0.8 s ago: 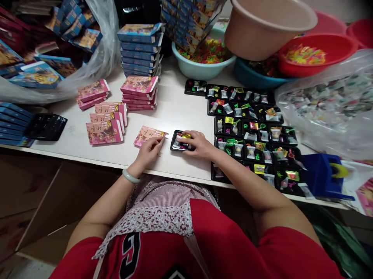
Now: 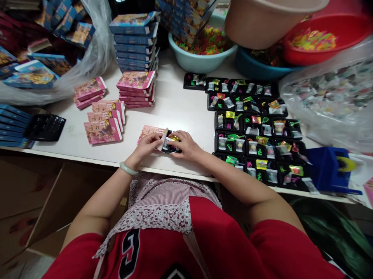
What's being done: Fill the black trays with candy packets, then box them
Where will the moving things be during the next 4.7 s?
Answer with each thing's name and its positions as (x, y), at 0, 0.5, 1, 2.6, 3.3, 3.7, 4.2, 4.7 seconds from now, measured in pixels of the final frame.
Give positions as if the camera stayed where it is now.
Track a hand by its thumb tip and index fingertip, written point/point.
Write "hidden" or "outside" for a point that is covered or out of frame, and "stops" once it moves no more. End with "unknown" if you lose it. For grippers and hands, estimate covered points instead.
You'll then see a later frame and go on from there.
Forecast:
pink printed box: (152, 137) (153, 136) (159, 139) (135, 75) stops
pink printed box: (103, 131) (103, 131) (103, 131) (104, 145) (147, 140) (147, 140) (152, 141) (152, 142)
black tray of candy packets: (230, 163) (230, 163) (230, 163) (230, 163) (194, 153) (189, 151) (175, 149) (173, 147)
left hand: (164, 141)/(158, 144) (167, 141)/(164, 145) (174, 142)/(173, 144) (133, 145)/(132, 131) (164, 154)/(163, 152) (161, 153)/(160, 155) (161, 144)/(156, 148) (167, 145)/(161, 150)
right hand: (170, 152)/(164, 144) (175, 150)/(172, 146) (177, 148)/(173, 143) (208, 139)/(205, 139) (196, 156)/(190, 153) (184, 162)/(184, 147) (177, 161)/(166, 151) (173, 157)/(165, 149)

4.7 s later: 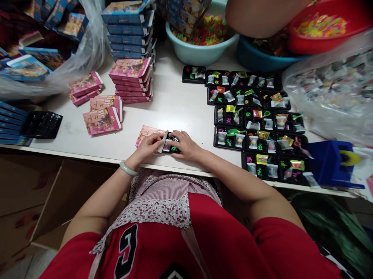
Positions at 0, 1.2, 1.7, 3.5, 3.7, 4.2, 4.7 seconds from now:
pink printed box: (150, 138) (160, 138) (157, 138) (125, 61) stops
pink printed box: (102, 121) (102, 121) (102, 121) (125, 136) (148, 141) (156, 138) (155, 137)
black tray of candy packets: (229, 138) (229, 138) (229, 138) (223, 136) (212, 136) (203, 137) (177, 141)
left hand: (165, 141)/(159, 146) (173, 139)/(171, 144) (172, 137)/(168, 142) (137, 149)/(137, 144) (160, 154)/(159, 152) (165, 147)/(161, 151) (165, 142)/(160, 145)
right hand: (171, 153)/(164, 145) (176, 146)/(175, 149) (177, 144)/(169, 135) (220, 147)/(214, 144) (207, 144)/(203, 138) (201, 149)/(194, 138) (176, 153)/(169, 144)

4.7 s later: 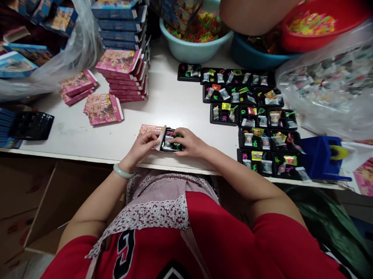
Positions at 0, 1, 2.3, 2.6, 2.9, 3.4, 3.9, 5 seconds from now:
pink printed box: (150, 136) (160, 139) (116, 51) stops
pink printed box: (105, 111) (105, 111) hidden hidden (138, 138) stops
black tray of candy packets: (224, 113) (224, 113) (224, 111) (219, 115) (213, 118) (215, 122) (196, 128) (184, 134)
left hand: (162, 142)/(156, 145) (173, 143)/(170, 147) unknown
right hand: (172, 152)/(166, 143) (177, 147)/(172, 141) (225, 123)/(217, 117) (213, 126)/(205, 122) (208, 118)/(198, 117) (211, 137)/(207, 131) (198, 130)/(195, 131) (183, 147)/(176, 137)

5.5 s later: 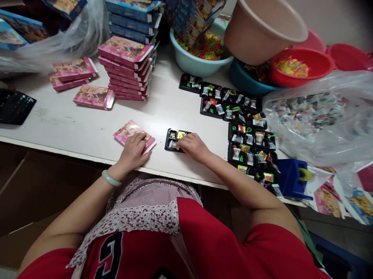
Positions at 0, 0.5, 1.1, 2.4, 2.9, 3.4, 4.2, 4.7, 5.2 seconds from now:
pink printed box: (135, 137) (134, 137) (134, 137) (139, 136) (144, 137) (147, 136) (124, 40) stops
pink printed box: (94, 96) (94, 96) (94, 96) (94, 96) (94, 96) (94, 96) (95, 98) (105, 116) (131, 132)
black tray of candy packets: (178, 141) (176, 140) (176, 139) (157, 143) (164, 146) hidden hidden hidden hidden
black tray of candy packets: (213, 108) (213, 108) (213, 108) (213, 108) (213, 108) (213, 108) (213, 108) (213, 105) (197, 121)
left hand: (149, 150)/(146, 149) (149, 150)/(147, 149) (149, 151)/(148, 148) (153, 137)/(146, 143) (161, 141)/(156, 146) (161, 136)/(158, 142) (92, 59)/(93, 72) (121, 123)/(116, 118) (145, 146)/(141, 138)
right hand: (178, 144)/(174, 147) (178, 143)/(175, 142) (172, 148)/(169, 137) (153, 154)/(148, 146) (165, 151)/(164, 153) (161, 146)/(154, 140) (175, 92)/(173, 86) (214, 115)/(208, 110) (191, 129)/(187, 124)

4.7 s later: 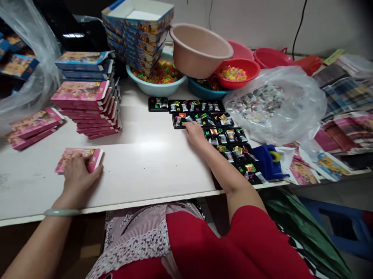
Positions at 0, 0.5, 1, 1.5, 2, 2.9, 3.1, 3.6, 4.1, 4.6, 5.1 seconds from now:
pink printed box: (80, 160) (113, 168) (119, 168) (119, 169) (118, 167) (118, 166) (117, 163) (122, 163) (132, 165) (86, 137) (82, 88)
black tray of candy packets: (183, 120) (173, 139) (168, 143) (170, 144) (145, 169) (140, 168) (140, 168) (145, 167) (149, 166) hidden hidden
left hand: (99, 164)/(91, 160) (129, 179)/(123, 172) (135, 180)/(131, 177) (133, 179)/(132, 179) (126, 167)/(121, 173) (133, 165)/(127, 170) (134, 164)/(128, 169) (138, 165)/(136, 169) (151, 165)/(148, 167) (113, 147)/(111, 152) (88, 89)/(86, 94)
right hand: (187, 129)/(180, 125) (170, 148)/(165, 144) (167, 153)/(162, 143) (167, 154)/(164, 143) (153, 180)/(140, 174) (140, 178)/(133, 170) (141, 179)/(132, 169) (148, 172)/(144, 166) (153, 170)/(146, 166) (115, 150)/(107, 140) (111, 101)/(109, 94)

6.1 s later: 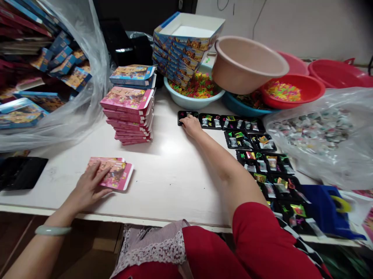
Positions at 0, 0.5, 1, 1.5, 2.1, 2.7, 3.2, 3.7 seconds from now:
pink printed box: (109, 172) (119, 174) (108, 175) (152, 182) (151, 182) (153, 182) (154, 184) (156, 180)
pink printed box: (113, 182) (121, 182) (115, 184) stops
black tray of candy packets: (188, 119) (182, 162) (184, 164) (186, 161) (184, 162) (181, 160) (178, 185) (178, 185)
left hand: (109, 185)/(111, 168) (137, 187)/(133, 170) (105, 180)/(105, 180) (161, 195)/(164, 198) (162, 194)/(162, 198) (165, 194)/(162, 199) (163, 186)/(155, 187) (172, 186)/(167, 189)
right hand: (182, 124)/(179, 122) (179, 159)/(177, 154) (185, 157)/(185, 152) (191, 156)/(187, 146) (181, 162)/(176, 156) (181, 167)/(176, 159) (181, 195)/(173, 186) (175, 194)/(171, 183)

